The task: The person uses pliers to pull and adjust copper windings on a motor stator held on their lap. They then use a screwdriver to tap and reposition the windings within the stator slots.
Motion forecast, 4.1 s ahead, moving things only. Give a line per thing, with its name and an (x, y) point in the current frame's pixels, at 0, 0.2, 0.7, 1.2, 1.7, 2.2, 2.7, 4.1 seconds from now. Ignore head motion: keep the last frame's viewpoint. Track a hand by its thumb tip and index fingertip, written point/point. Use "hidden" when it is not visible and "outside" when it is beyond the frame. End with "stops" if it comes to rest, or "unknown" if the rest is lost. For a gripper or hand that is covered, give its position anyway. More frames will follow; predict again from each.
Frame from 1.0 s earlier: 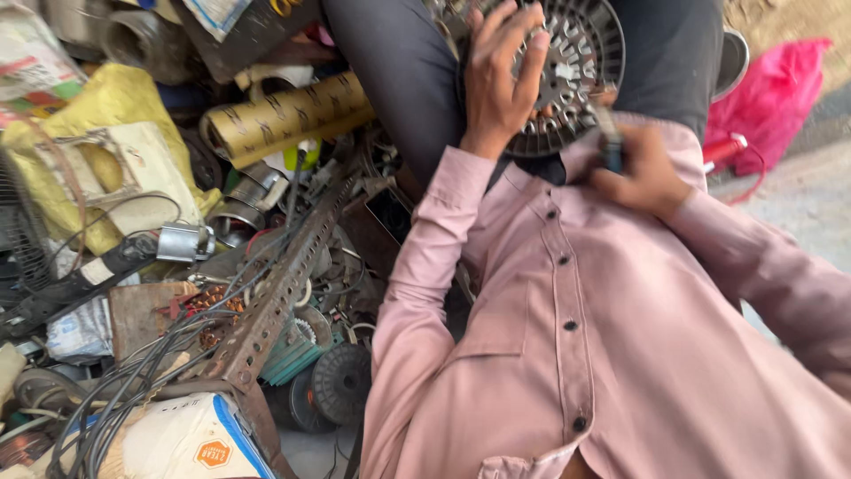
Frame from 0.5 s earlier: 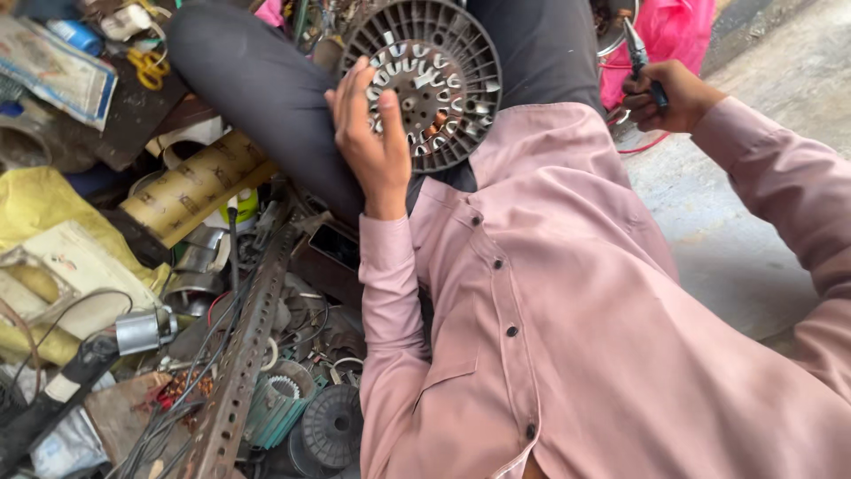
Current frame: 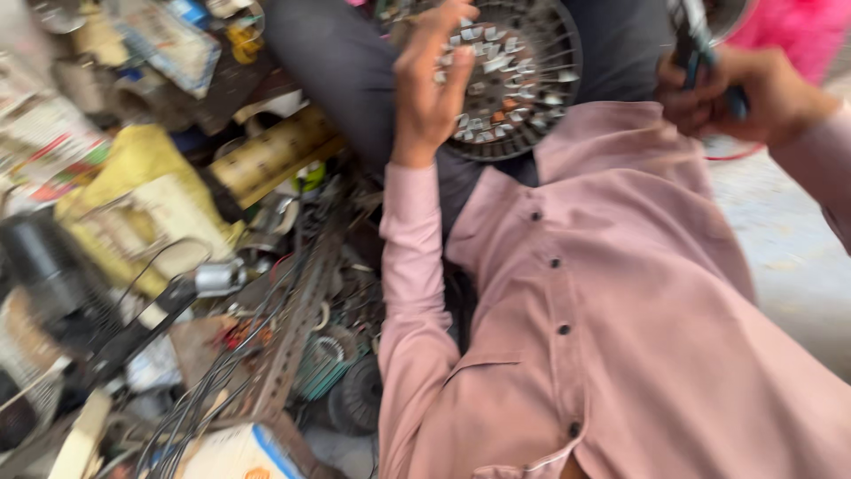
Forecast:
blue-handled pliers: (697, 47) (581, 142) (577, 146) (564, 134) (554, 139) (691, 32) (742, 45) (735, 14)
copper winding piece: (511, 104) (511, 104) (511, 104) (511, 104) (511, 111) outside hidden hidden
left hand: (467, 48)/(466, 14) (484, 48)/(488, 21) (493, 55)/(490, 23) (499, 60)/(488, 20) (492, 50)/(482, 23) (478, 51)/(476, 14) (466, 49)/(467, 30) (533, 109)/(475, 20)
right hand: (702, 97)/(687, 92) (603, 179)/(591, 169) (603, 179)/(594, 174) (581, 162)/(576, 167) (565, 163)/(570, 140) (680, 88)/(697, 77) (741, 62)/(743, 65) (719, 58)/(724, 59)

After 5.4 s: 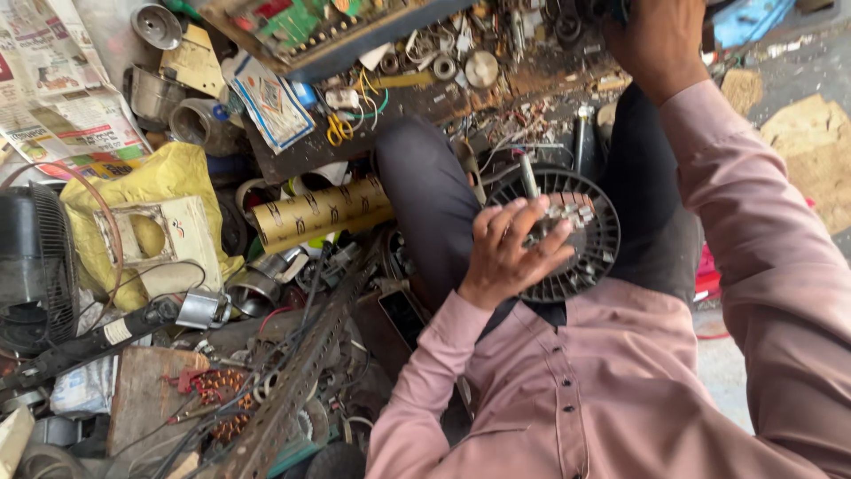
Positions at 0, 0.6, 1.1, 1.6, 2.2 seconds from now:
motor stator with shaft: (555, 217) (561, 221) (560, 235) (550, 237) (546, 221)
left hand: (571, 249)/(563, 226) (566, 221)/(558, 202) (556, 236)/(546, 220) (536, 243)/(536, 220) (519, 236)/(539, 206)

